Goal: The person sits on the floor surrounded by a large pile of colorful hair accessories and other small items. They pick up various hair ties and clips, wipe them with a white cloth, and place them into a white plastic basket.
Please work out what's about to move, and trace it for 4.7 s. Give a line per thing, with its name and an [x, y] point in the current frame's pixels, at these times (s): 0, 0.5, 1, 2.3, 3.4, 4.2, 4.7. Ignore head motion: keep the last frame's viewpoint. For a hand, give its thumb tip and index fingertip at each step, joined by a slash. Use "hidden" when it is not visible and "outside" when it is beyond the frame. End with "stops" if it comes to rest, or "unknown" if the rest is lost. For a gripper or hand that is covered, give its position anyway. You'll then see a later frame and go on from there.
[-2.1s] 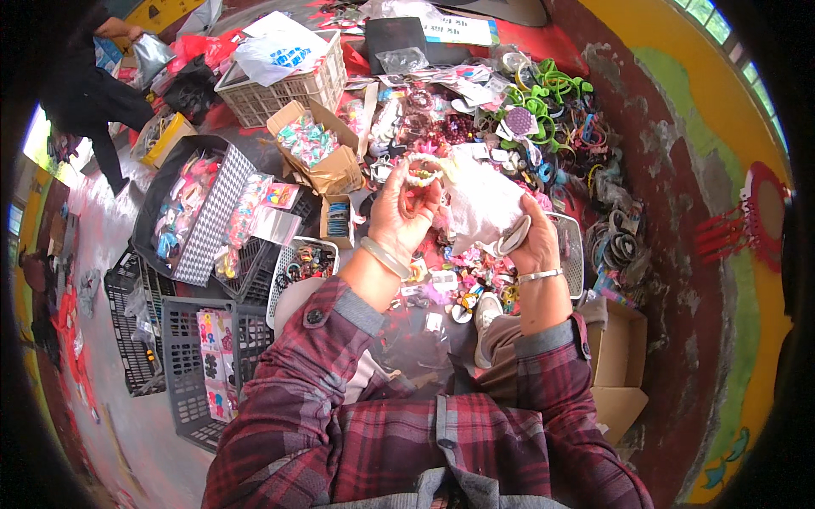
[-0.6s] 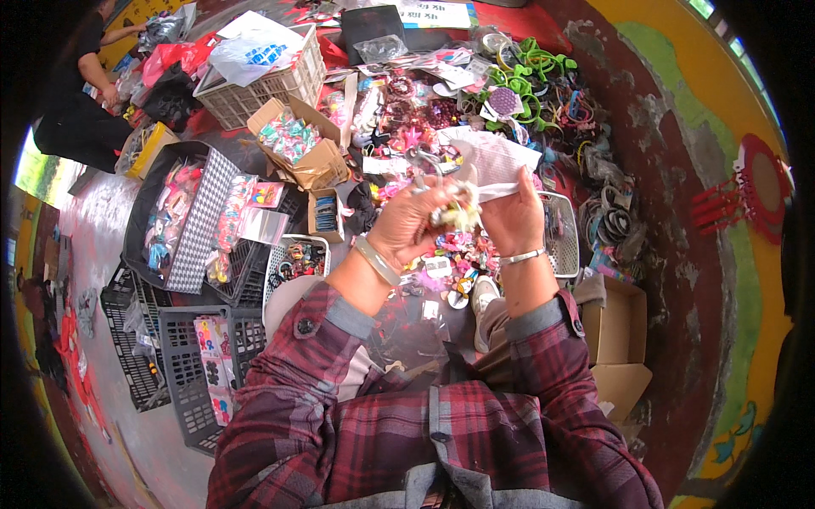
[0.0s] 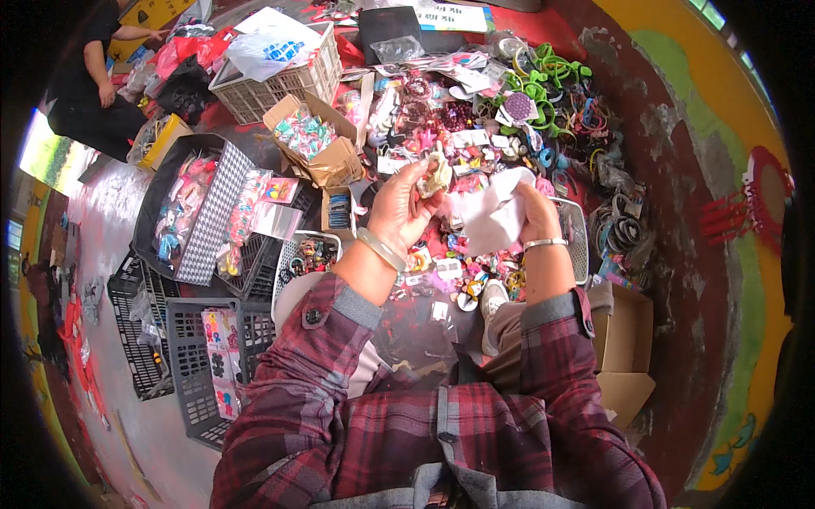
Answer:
white cloth: [490, 214] [450, 173] [470, 184] [482, 208] [458, 178] [434, 168] [423, 178]
bunch of cream and colored hair ties: [434, 176] hidden hidden hidden [469, 182] hidden hidden
left hand: [419, 161]/[429, 161] [433, 174]/[446, 172] [482, 185]/[474, 170] [451, 173]/[468, 175] [429, 156]/[464, 146] [435, 171]/[455, 169] [426, 171]/[448, 168]
right hand: [516, 181]/[504, 179] [474, 203]/[471, 173] [490, 177]/[459, 171] [516, 170]/[495, 165] [521, 170]/[492, 152] [455, 187]/[453, 163] [442, 200]/[441, 170]

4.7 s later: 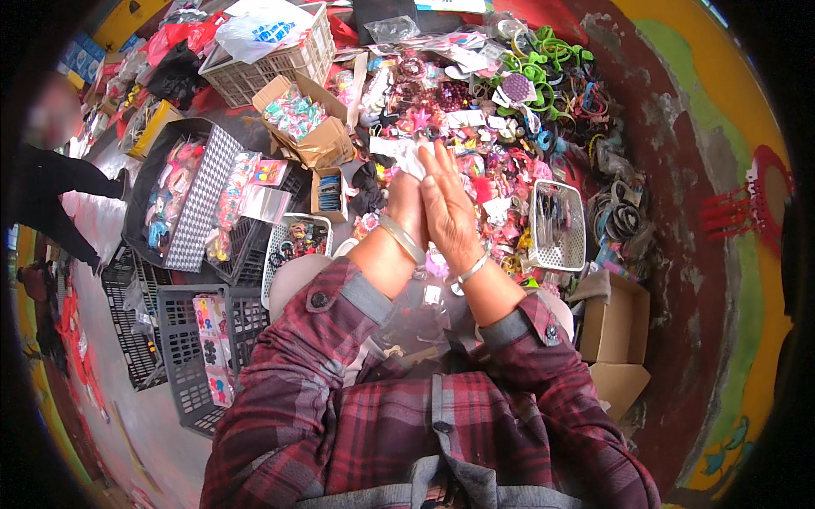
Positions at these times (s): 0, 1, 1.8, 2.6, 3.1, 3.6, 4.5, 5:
white cloth: [410, 158] [418, 158] [409, 173] [424, 174] [406, 167] [474, 186] [465, 194] [485, 196]
bunch of cream and colored hair ties: hidden hidden hidden hidden hidden [465, 205] [431, 185] [451, 191]
left hand: [414, 150]/[438, 148] [421, 153]/[446, 152] [408, 144]/[436, 144] [412, 158]/[440, 149] [415, 149]/[441, 143] [424, 170]/[462, 167] [413, 165]/[451, 161] [433, 167]/[465, 164]
right hand: [430, 181]/[429, 150] [437, 174]/[429, 150] [427, 189]/[427, 160] [440, 185]/[436, 160] [428, 186]/[426, 156] [505, 160]/[487, 156] [482, 168]/[470, 172] [503, 163]/[483, 157]

